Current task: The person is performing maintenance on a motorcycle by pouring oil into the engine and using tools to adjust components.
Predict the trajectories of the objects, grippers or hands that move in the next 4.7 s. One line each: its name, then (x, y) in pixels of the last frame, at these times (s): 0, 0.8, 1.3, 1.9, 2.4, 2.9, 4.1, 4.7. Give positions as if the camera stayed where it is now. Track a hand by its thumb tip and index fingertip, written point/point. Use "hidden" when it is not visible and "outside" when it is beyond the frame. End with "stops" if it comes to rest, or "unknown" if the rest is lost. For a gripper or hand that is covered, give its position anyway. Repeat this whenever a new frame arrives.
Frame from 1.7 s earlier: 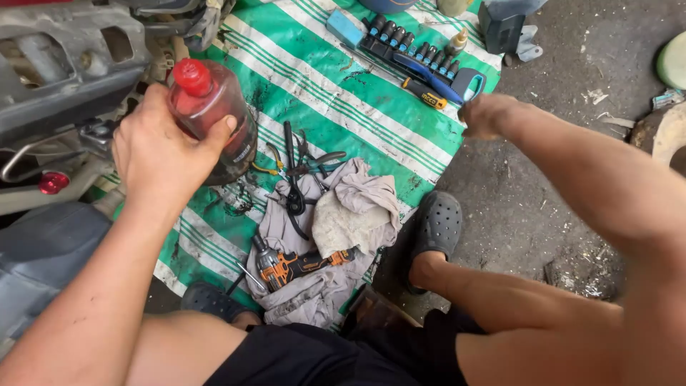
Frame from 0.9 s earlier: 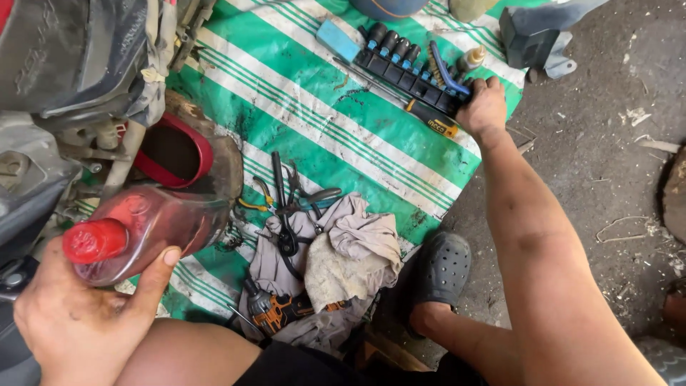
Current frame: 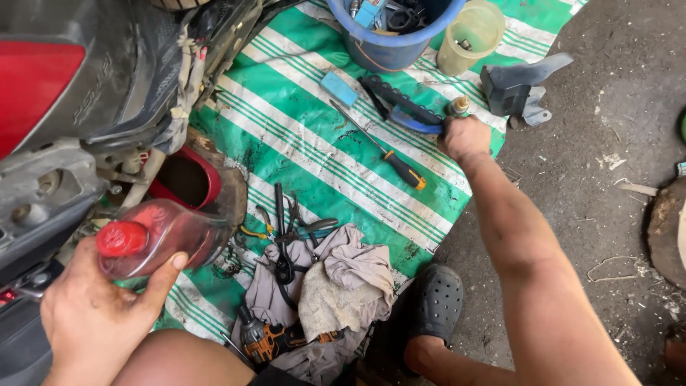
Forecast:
translucent oil bottle with red cap: (166, 236) (168, 229) (162, 233) (162, 230) (172, 223) (171, 212) hidden (176, 210)
black and blue socket set holder: (402, 102) (564, 100) (422, 121) (424, 138) (450, 147) stops
blue-handled wire brush: (414, 121) (674, 68) (427, 151) (424, 141) (440, 152) stops
left hand: (180, 264)/(113, 249) (188, 252)/(119, 238) (179, 256)/(107, 245) (176, 252)/(115, 243) (184, 238)/(134, 223) (182, 222)/(132, 206) unknown
right hand: (442, 134)/(448, 139) (609, 122)/(603, 101) (455, 158)/(460, 153) (428, 163)/(449, 150) (541, 248)/(506, 228) (482, 359)/(485, 354) (502, 276)/(504, 271) outside

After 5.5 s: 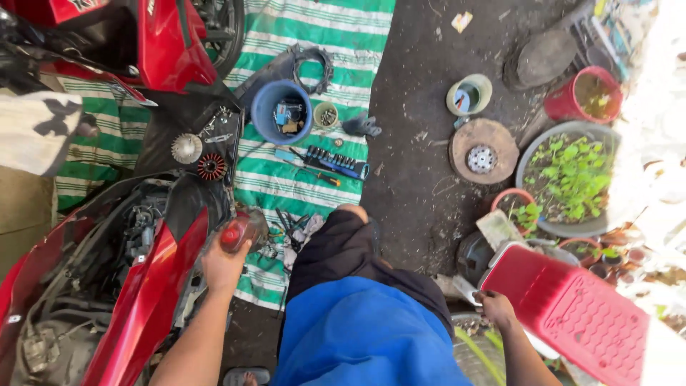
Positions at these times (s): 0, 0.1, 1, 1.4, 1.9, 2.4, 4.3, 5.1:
translucent oil bottle with red cap: (242, 229) (243, 225) outside (301, 47) outside outside outside outside
left hand: (248, 242)/(228, 233) (251, 242)/(232, 232) outside (313, 26)/(301, 60) outside outside outside outside
right hand: (473, 291)/(471, 294) (479, 271)/(477, 273) (542, 106)/(536, 119) outside outside outside outside outside

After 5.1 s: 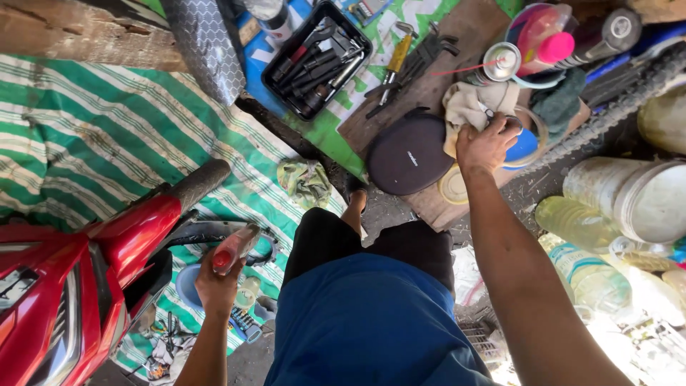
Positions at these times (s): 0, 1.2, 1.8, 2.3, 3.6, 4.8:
translucent oil bottle with red cap: (234, 249) (258, 237) (251, 248) (268, 304) outside outside
cream cloth rag: (477, 107) (470, 122) (470, 122) (470, 122) (470, 122) hidden
left hand: (245, 256)/(218, 244) (268, 252)/(243, 238) (263, 259)/(237, 248) (283, 306)/(258, 306) outside outside
right hand: (467, 130)/(499, 114) (332, 123)/(336, 100) (345, 147)/(349, 123) (423, 209)/(422, 191) (388, 339)/(383, 326) outside

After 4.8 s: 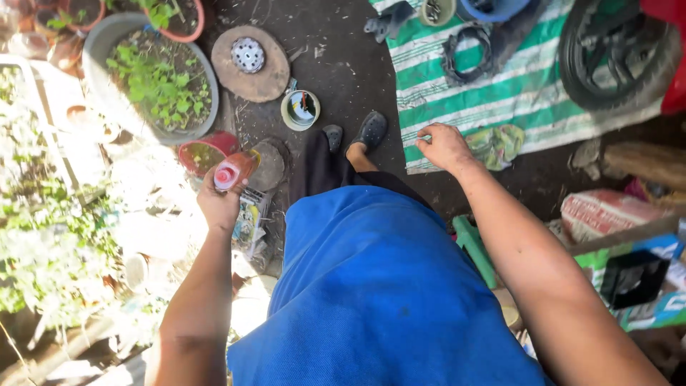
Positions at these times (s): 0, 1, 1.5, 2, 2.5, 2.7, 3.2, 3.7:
translucent oil bottle with red cap: (235, 170) (230, 165) (201, 59) outside outside outside outside outside
left hand: (248, 181)/(226, 168) (244, 172)/(220, 161) (217, 69)/(189, 55) outside outside outside outside outside
right hand: (419, 141)/(418, 136) (436, 89)/(436, 85) (473, 36)/(470, 41) (419, 14)/(418, 27) outside outside (248, 8)/(255, 11) (295, 99)/(287, 90)

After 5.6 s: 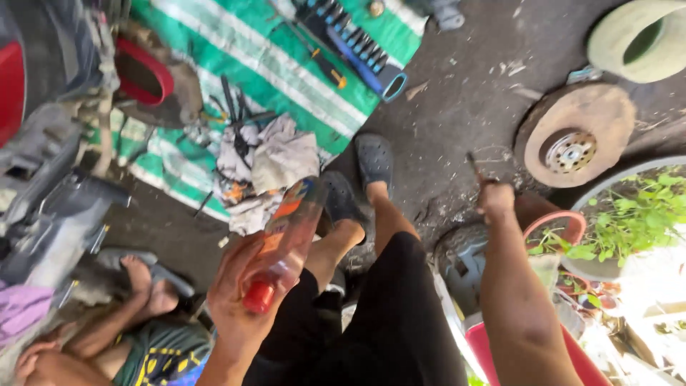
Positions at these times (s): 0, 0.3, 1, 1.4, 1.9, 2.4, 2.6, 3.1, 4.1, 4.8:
translucent oil bottle with red cap: (283, 244) (256, 234) (221, 207) (187, 224) (183, 219) (150, 242) (155, 246) (157, 259) (151, 206) (176, 189)
small orange-handled paintbrush: (478, 175) (627, 121) (450, 152) (213, 200) (213, 227) (221, 209) (221, 190) (172, 234) (157, 205) (170, 185)
left hand: (289, 281)/(260, 244) (273, 265)/(232, 229) (226, 225)/(199, 201) (194, 239)/(177, 221) (180, 235)/(175, 217) (162, 250)/(137, 234) (167, 255)/(143, 238) (166, 275)/(139, 259) (150, 252)/(137, 227) (173, 239)/(155, 210)
right hand: (488, 207)/(478, 181) (642, 89)/(631, 91) (471, 161)/(469, 170) (277, 211)/(270, 189) (262, 232)/(265, 230) (227, 209)/(235, 203) (223, 201)/(230, 189) (182, 259)/(160, 245) (158, 213)/(156, 204) (168, 191)/(174, 177)

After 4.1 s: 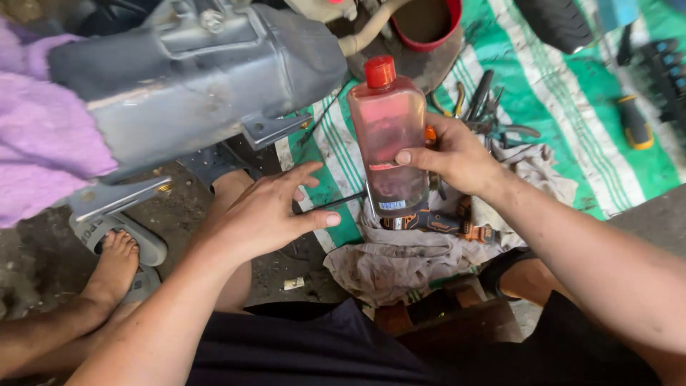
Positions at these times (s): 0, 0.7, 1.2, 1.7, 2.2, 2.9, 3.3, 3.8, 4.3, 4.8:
translucent oil bottle with red cap: (390, 142) (416, 146) outside (385, 97) (397, 80) (400, 76) (399, 72) (410, 19) (400, 66) (399, 14)
small orange-handled paintbrush: (431, 136) (448, 129) (394, 115) (423, 77) (452, 130) (435, 147) (440, 140) (407, 120) (447, 96) (417, 118)
left hand: (335, 219)/(316, 168) (383, 218)/(366, 157) (354, 221)/(343, 158) (344, 178)/(328, 130) (344, 220)/(332, 171) (346, 223)/(339, 174) (345, 226)/(338, 177) (347, 231)/(340, 173) (348, 207)/(339, 161) (353, 202)/(343, 158)
right hand: (395, 158)/(400, 142) (418, 138)/(412, 132) outside (381, 90)/(393, 81) (386, 71)/(401, 66) (400, 44)/(396, 57) (393, 41)/(399, 48) outside (397, 58)/(402, 50) outside/(399, 0)

